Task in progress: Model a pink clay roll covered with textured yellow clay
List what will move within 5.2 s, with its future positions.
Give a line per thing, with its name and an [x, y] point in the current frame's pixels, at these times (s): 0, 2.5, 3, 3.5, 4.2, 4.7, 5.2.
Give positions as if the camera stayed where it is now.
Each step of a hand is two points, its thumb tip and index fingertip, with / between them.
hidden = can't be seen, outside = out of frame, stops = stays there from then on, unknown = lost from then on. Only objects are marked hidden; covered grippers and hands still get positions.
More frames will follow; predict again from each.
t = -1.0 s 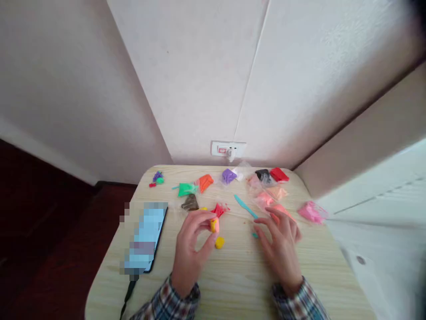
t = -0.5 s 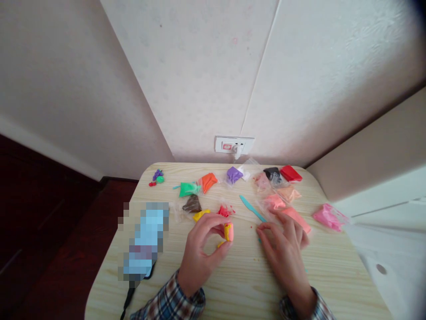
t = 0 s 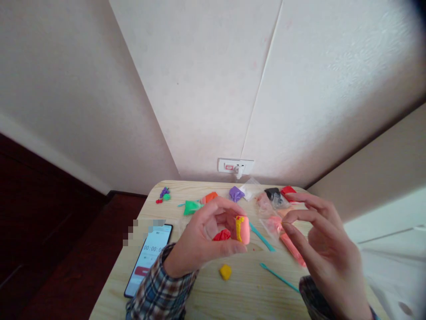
pink clay roll with textured yellow topping: [242, 229] [263, 222] [264, 222] [249, 215] [221, 191] [226, 205] [239, 223]
left hand: [253, 255]/[243, 220] [273, 254]/[279, 206] [277, 253]/[278, 207] [260, 239]/[263, 202] [225, 200]/[233, 179] [230, 211]/[237, 192] [232, 228]/[252, 221]

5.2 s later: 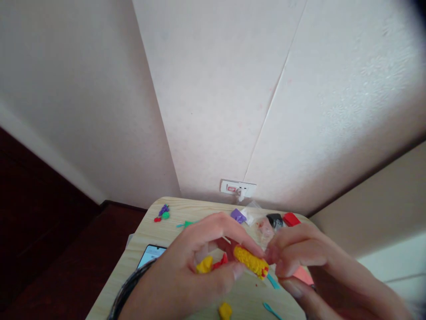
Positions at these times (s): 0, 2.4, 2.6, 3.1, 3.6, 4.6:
pink clay roll with textured yellow topping: [251, 261] [271, 278] [270, 275] [275, 279] [275, 279] [258, 286]
left hand: [244, 266]/[265, 262] [268, 289]/[280, 275] [267, 287]/[280, 277] [271, 288]/[283, 273] [274, 289]/[280, 275] [254, 282]/[281, 287]
right hand: [277, 272]/[276, 275] [291, 280]/[281, 274] [298, 305]/[271, 267] [302, 285]/[289, 280] [293, 278]/[284, 279] outside

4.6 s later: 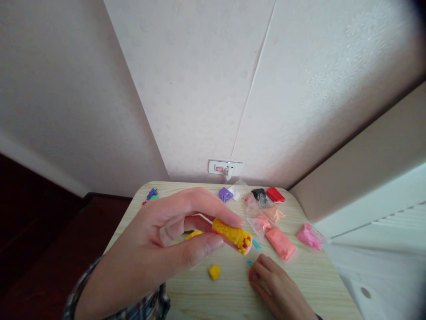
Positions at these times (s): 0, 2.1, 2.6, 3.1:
pink clay roll with textured yellow topping: [232, 236] [240, 224] [245, 229] [246, 234]
left hand: [231, 234]/[252, 231] [238, 226]/[251, 218] [244, 235]/[258, 222] [241, 238]/[256, 228]

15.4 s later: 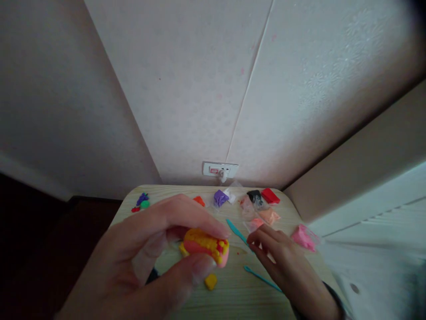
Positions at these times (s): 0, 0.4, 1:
pink clay roll with textured yellow topping: hidden [198, 246] [179, 239]
right hand: [250, 244]/[249, 249] [237, 253]/[237, 252] unknown

